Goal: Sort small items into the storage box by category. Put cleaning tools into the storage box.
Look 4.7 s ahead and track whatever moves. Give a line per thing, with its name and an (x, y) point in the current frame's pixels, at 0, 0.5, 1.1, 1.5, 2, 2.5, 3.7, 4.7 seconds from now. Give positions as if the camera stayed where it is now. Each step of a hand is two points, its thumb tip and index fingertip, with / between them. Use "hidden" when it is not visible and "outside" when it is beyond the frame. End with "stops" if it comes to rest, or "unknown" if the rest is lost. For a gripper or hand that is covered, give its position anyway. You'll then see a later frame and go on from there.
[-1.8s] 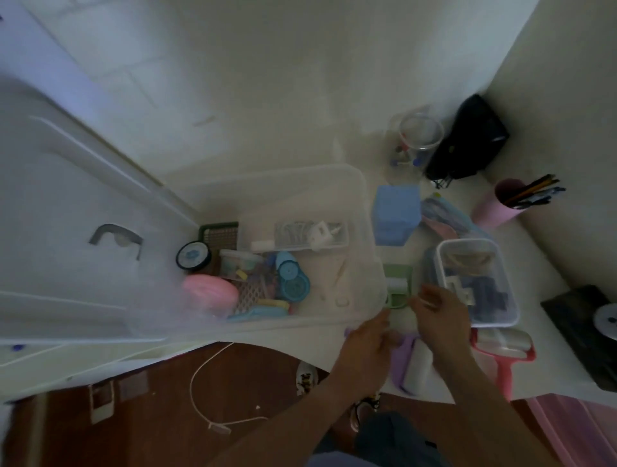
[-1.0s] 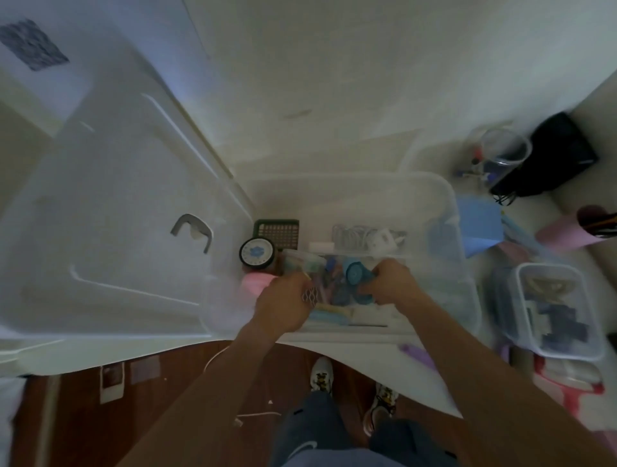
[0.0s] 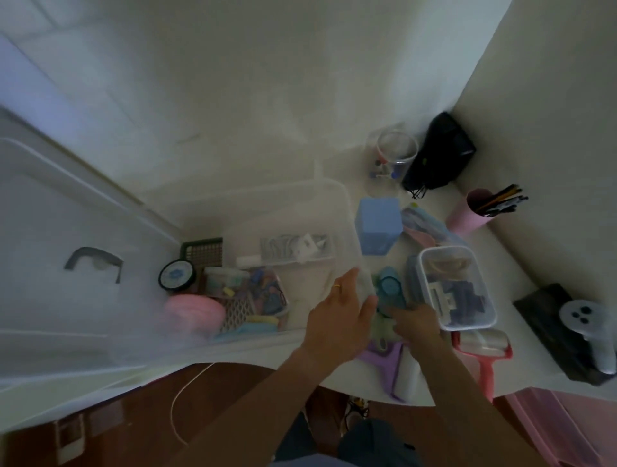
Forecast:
round clear tub of erasers: (224, 282) (224, 282) (226, 271) (224, 251) (305, 292) stops
round clear lid: (227, 272) (227, 272) (232, 258) (233, 242) (312, 289) (315, 292) (315, 286) (315, 286)
light blue long-handled brush: (251, 327) (251, 327) (251, 327) (251, 327) (267, 325) (241, 297) (321, 348) hidden
left hand: (373, 295)/(356, 269) (186, 304)/(183, 274) (191, 284)/(191, 253) (214, 281)/(200, 233) (251, 326)/(258, 306) (243, 280)/(242, 277) (299, 364)/(295, 351) (254, 304)/(248, 305)
right hand: (383, 307)/(393, 316) (240, 291)/(253, 268) (230, 286)/(224, 248) (233, 232)/(240, 232) (306, 282)/(315, 289) (306, 280)/(323, 282) (335, 373)/(335, 362) (261, 325)/(266, 323)

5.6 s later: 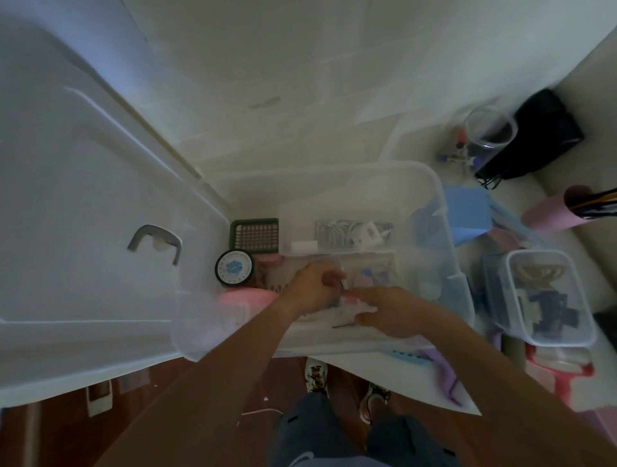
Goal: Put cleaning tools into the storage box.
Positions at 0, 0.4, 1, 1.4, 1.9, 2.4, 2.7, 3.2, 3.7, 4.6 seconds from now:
round clear tub of erasers: (373, 280) (373, 280) (391, 270) (388, 246) (367, 207) (348, 233) (341, 231) (338, 228) (336, 230) (341, 246)
round clear lid: (374, 277) (378, 273) (386, 264) (384, 218) (361, 179) (348, 216) (465, 146) (401, 191) (472, 136) (430, 245)
small pink eraser: (350, 299) (379, 280) (429, 247) hidden hidden hidden hidden (387, 201) (353, 222) (369, 246)
small clear box of binder clips: (331, 284) (332, 316) stops
left hand: (339, 292)/(344, 280) (367, 283)/(372, 267) (393, 303)/(379, 245) (409, 275)/(373, 187) (378, 252)/(346, 159) (362, 272)/(329, 182) (346, 273)/(312, 186) (352, 273)/(313, 186) (352, 276)/(306, 187) (363, 291)/(330, 192)
right hand: (354, 315)/(343, 292) (380, 278)/(382, 273) (428, 252)/(419, 242) (367, 267)/(395, 185) (356, 232)/(355, 117) (338, 275)/(344, 173) (547, 77)/(410, 139) (480, 116)/(341, 171) (606, 61)/(415, 113) (392, 234)/(384, 213)

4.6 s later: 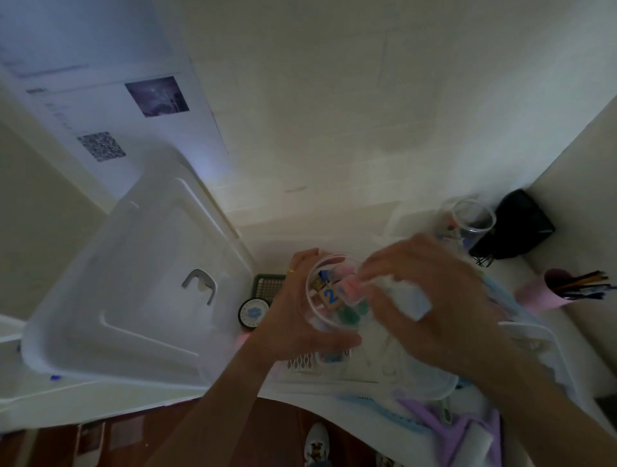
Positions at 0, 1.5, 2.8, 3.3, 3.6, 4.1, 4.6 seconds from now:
round clear tub of erasers: (339, 293) (347, 295) (343, 316) (348, 309) (354, 308) (355, 315) (362, 327)
round clear lid: (401, 297) (361, 256) (356, 298) (356, 298) (365, 290) (371, 302) (380, 314)
small pink eraser: (353, 288) hidden (342, 327) hidden hidden hidden hidden
left hand: (355, 330)/(335, 255) (369, 310)/(352, 257) (349, 360)/(326, 282) (349, 346)/(325, 275) (337, 318)/(337, 299) (343, 281)/(386, 312) (352, 291)/(384, 326)
right hand: (365, 281)/(362, 268) (314, 346)/(328, 299) (354, 289)/(360, 296) (357, 347)/(341, 265) (363, 339)/(338, 257) (383, 351)/(349, 268) (375, 361)/(357, 283)

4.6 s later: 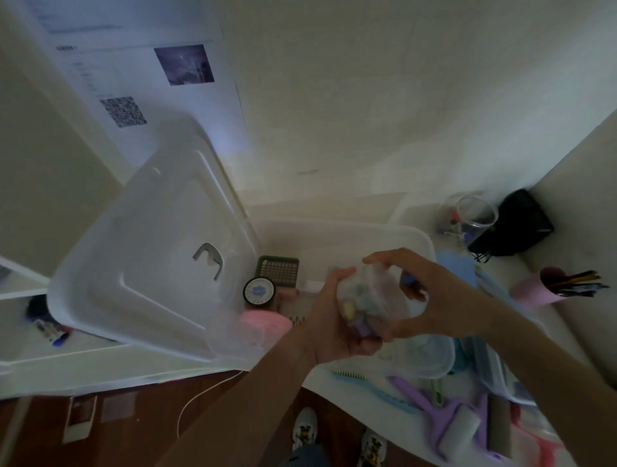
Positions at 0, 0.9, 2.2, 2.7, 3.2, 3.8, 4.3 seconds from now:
round clear tub of erasers: (371, 303) (371, 301) (470, 424) (486, 449) (535, 454) (547, 371) (542, 353)
round clear lid: (389, 292) (390, 291) (479, 415) (491, 448) (542, 452) (553, 367) (548, 350)
left hand: (363, 269)/(390, 305) (370, 294)/(385, 285) (481, 463)/(468, 373) outside/(487, 410) outside/(539, 418) (578, 405)/(541, 342) (537, 363)/(530, 322)
right hand: (383, 333)/(369, 261) (387, 316)/(382, 260) (460, 437)/(469, 380) outside/(486, 403) outside/(552, 421) (551, 391)/(558, 359) (568, 355)/(603, 321)

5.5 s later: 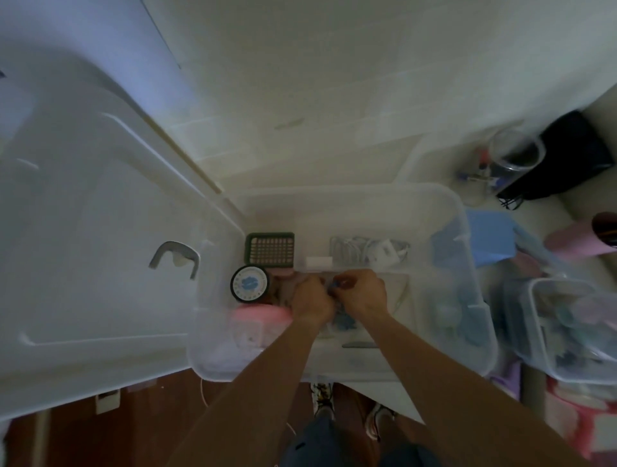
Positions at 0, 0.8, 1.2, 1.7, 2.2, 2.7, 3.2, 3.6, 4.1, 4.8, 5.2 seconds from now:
small clear box of binder clips: (341, 310) (395, 283) (468, 256) (482, 237) (449, 253) (458, 259) (493, 298) (457, 290) (465, 294) (472, 282) (486, 296)
blue binder clip: (334, 286) (431, 295) (594, 309) (602, 263) outside (593, 268) (547, 276) (510, 283) (478, 285) (488, 285) (494, 285)
thin black wire clip: hidden (425, 271) (506, 211) (534, 261) (548, 276) (563, 292) outside hidden hidden hidden hidden
left hand: (327, 291)/(325, 295) (375, 281)/(367, 248) (426, 266)/(417, 202) (482, 286)/(433, 198) (431, 216)/(418, 206) (469, 293)/(443, 230) (486, 347)/(418, 186) (480, 330)/(395, 198) (470, 338)/(382, 190) (483, 321)/(417, 245) (473, 326)/(429, 222)
right hand: (331, 288)/(333, 283) (424, 299)/(437, 273) (508, 327)/(527, 199) (553, 257)/(553, 253) (604, 213)/(593, 219) (550, 315)/(547, 294) outside/(612, 62) (517, 320)/(469, 258) (568, 287)/(560, 258) (547, 309)/(519, 269) (585, 277)/(545, 218)

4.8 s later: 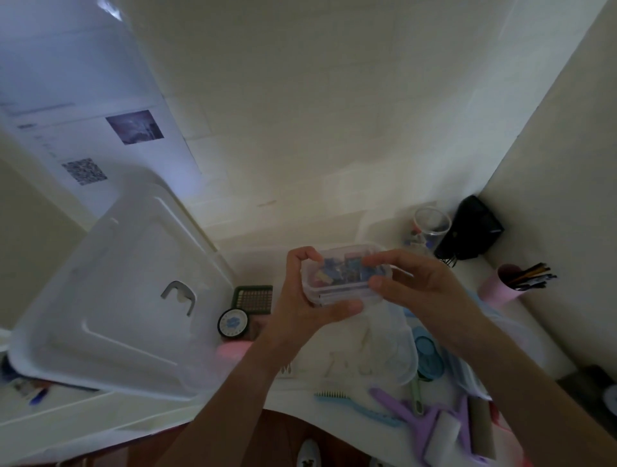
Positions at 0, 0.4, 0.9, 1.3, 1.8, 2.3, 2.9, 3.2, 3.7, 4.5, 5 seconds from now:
small clear box of binder clips: (345, 275) (352, 282) (344, 294) (343, 293) (351, 286) (352, 285) (350, 287) stops
blue binder clip: (366, 285) (370, 285) (363, 296) (360, 292) hidden hidden (366, 285) (373, 282) (365, 281) (366, 281) (370, 268)
left hand: (354, 298)/(322, 261) (354, 305)/(326, 247) (321, 260)/(331, 256) (322, 269)/(321, 261) (344, 293)/(333, 256) (334, 265)/(338, 260) (310, 250)/(324, 245) (319, 252)/(329, 244) (319, 255)/(327, 248) (300, 252)/(323, 254) (313, 258)/(327, 257)
right hand: (373, 282)/(366, 267) (377, 260)/(373, 240) (368, 293)/(362, 286) (386, 284)/(376, 279) (380, 291)/(376, 257) (374, 301)/(369, 256) (394, 286)/(387, 278) (376, 289)/(367, 276) (366, 286)/(364, 277) (401, 268)/(405, 268) (368, 266)/(373, 266)

